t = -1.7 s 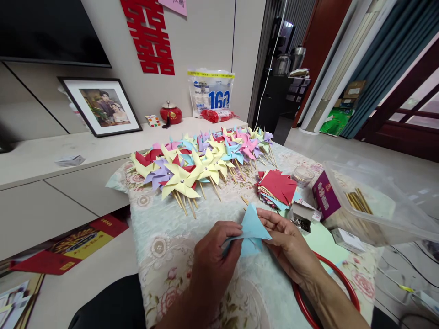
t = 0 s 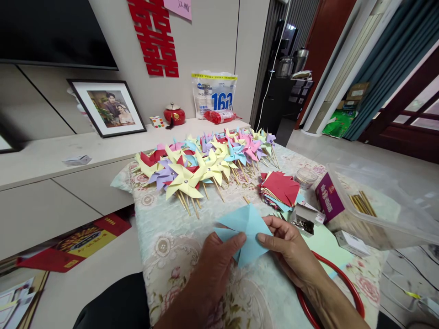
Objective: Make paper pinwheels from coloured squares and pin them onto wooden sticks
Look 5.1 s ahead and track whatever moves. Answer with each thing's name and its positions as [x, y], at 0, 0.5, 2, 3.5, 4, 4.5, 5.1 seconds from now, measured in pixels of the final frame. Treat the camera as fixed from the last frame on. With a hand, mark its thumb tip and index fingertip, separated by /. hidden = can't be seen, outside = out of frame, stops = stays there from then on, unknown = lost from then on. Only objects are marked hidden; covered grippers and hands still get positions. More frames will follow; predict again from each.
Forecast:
light blue pinwheel paper: [246, 235] [250, 241] [253, 224] [238, 225] [243, 226] [240, 228] [236, 225]
left hand: [252, 233]/[256, 232] [253, 240]/[250, 241] [259, 226]/[257, 223] [242, 223]/[238, 227] [244, 229]/[238, 238] [243, 227]/[236, 235] [236, 223]/[234, 226]
right hand: [258, 235]/[255, 227] [259, 236]/[255, 232] [262, 226]/[260, 222] [258, 238]/[247, 240] [255, 239]/[254, 247] [259, 233]/[254, 236] [263, 234]/[251, 237]

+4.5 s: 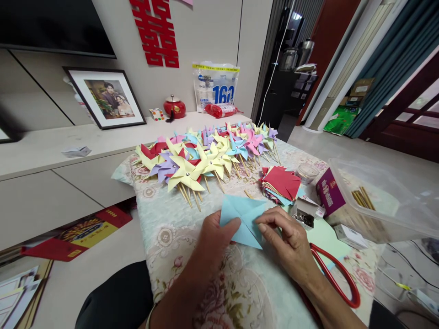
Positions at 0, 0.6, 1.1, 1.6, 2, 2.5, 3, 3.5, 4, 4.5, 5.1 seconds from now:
light blue pinwheel paper: [242, 220] [238, 217] [238, 218] [238, 218] [243, 222] [247, 226] [248, 229] [249, 229] [249, 243] [251, 247] [262, 225]
left hand: [245, 219]/[238, 226] [238, 215]/[235, 218] [239, 216]/[233, 222] [238, 218]/[235, 222] [241, 223]/[234, 230] [244, 230]/[241, 239] stops
right hand: [261, 225]/[256, 228] [264, 226]/[252, 229] [266, 225]/[253, 222] [263, 229]/[252, 230] [259, 230]/[252, 236] [261, 230]/[258, 238] [262, 231]/[259, 239] [260, 231]/[258, 237] [261, 233]/[251, 207] [256, 248]/[248, 205] [265, 223]/[271, 192]

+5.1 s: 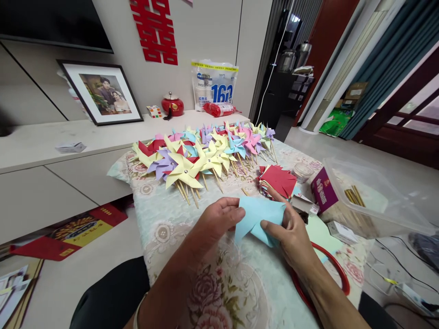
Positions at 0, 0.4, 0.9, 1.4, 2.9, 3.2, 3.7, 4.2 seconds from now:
light blue pinwheel paper: [259, 220] [265, 213] [264, 213] [258, 216] [253, 217] [253, 219] [255, 219] [233, 207]
left hand: [247, 209]/[245, 204] [267, 224]/[262, 215] [270, 227]/[268, 222] [261, 219]/[263, 221] [259, 218]/[259, 219] [259, 220]/[257, 221] [261, 224]/[261, 221] [238, 206]/[237, 211]
right hand: [262, 219]/[268, 189] [270, 213]/[284, 189] [271, 214]/[285, 191] [263, 217]/[270, 194] [258, 217]/[264, 194] [258, 217]/[265, 195] [259, 217]/[265, 195] [260, 228]/[248, 225]

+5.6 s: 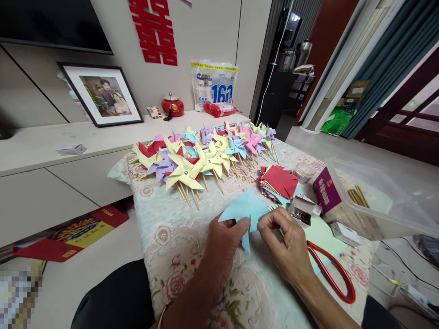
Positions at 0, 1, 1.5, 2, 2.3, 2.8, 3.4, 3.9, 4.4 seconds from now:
light blue pinwheel paper: [248, 214] [249, 214] [247, 216] [254, 233] [255, 234] [262, 224] [271, 215] [262, 216] [240, 208]
left hand: [252, 220]/[247, 223] [254, 221]/[248, 223] [249, 222]/[244, 224] [249, 240]/[247, 236] [248, 240]/[246, 238] [256, 224]/[252, 220] [272, 228]/[270, 219] [264, 219]/[264, 219] [240, 208]/[238, 216]
right hand: [263, 223]/[264, 234] [264, 226]/[263, 234] [268, 219]/[268, 204] [255, 237]/[251, 204] [254, 238]/[253, 201] [260, 226]/[268, 193] [271, 218]/[287, 192] [266, 220]/[272, 195] [265, 231]/[254, 228]

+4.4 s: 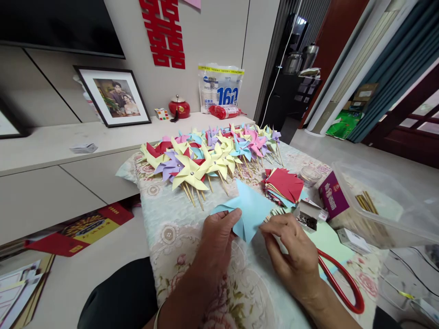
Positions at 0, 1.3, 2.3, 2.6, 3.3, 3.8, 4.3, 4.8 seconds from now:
light blue pinwheel paper: [246, 209] [257, 220] [258, 222] [256, 221] [257, 246] [259, 248] [269, 226] [266, 228]
left hand: [246, 209]/[244, 218] [260, 223]/[252, 223] [258, 224]/[251, 229] [256, 223]/[253, 228] [248, 248]/[245, 246] [250, 249]/[248, 250] [269, 230]/[263, 221] [273, 231]/[269, 224]
right hand: [270, 234]/[260, 230] [264, 228]/[268, 241] [263, 229]/[266, 242] [274, 221]/[273, 210] [256, 249]/[254, 204] [259, 251]/[252, 207] [269, 223]/[275, 195] [265, 225]/[271, 197]

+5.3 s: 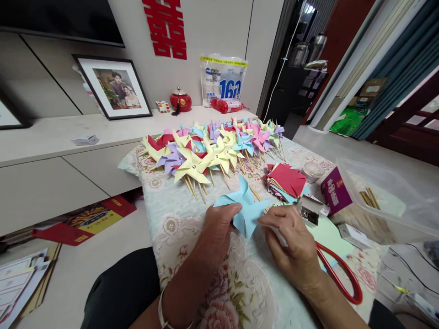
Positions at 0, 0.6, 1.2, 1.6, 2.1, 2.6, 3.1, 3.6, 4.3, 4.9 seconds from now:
light blue pinwheel paper: [245, 207] [249, 209] [256, 213] [257, 215] [258, 216] [252, 210] stops
left hand: [245, 205]/[242, 209] [251, 215]/[247, 216] [259, 219]/[254, 218] [259, 220]/[253, 220] [257, 222]/[251, 223] [253, 212]/[249, 215] [253, 213]/[250, 215] [252, 213]/[251, 210] [252, 213]/[250, 212] [251, 213]/[247, 217]
right hand: [270, 227]/[260, 223] [264, 230]/[260, 234] [268, 225]/[267, 234] [269, 226]/[266, 233] [266, 225]/[266, 234] [301, 208]/[297, 210] [313, 214]/[311, 220] [311, 214]/[307, 219] [311, 205]/[312, 213] [273, 214]/[272, 220]

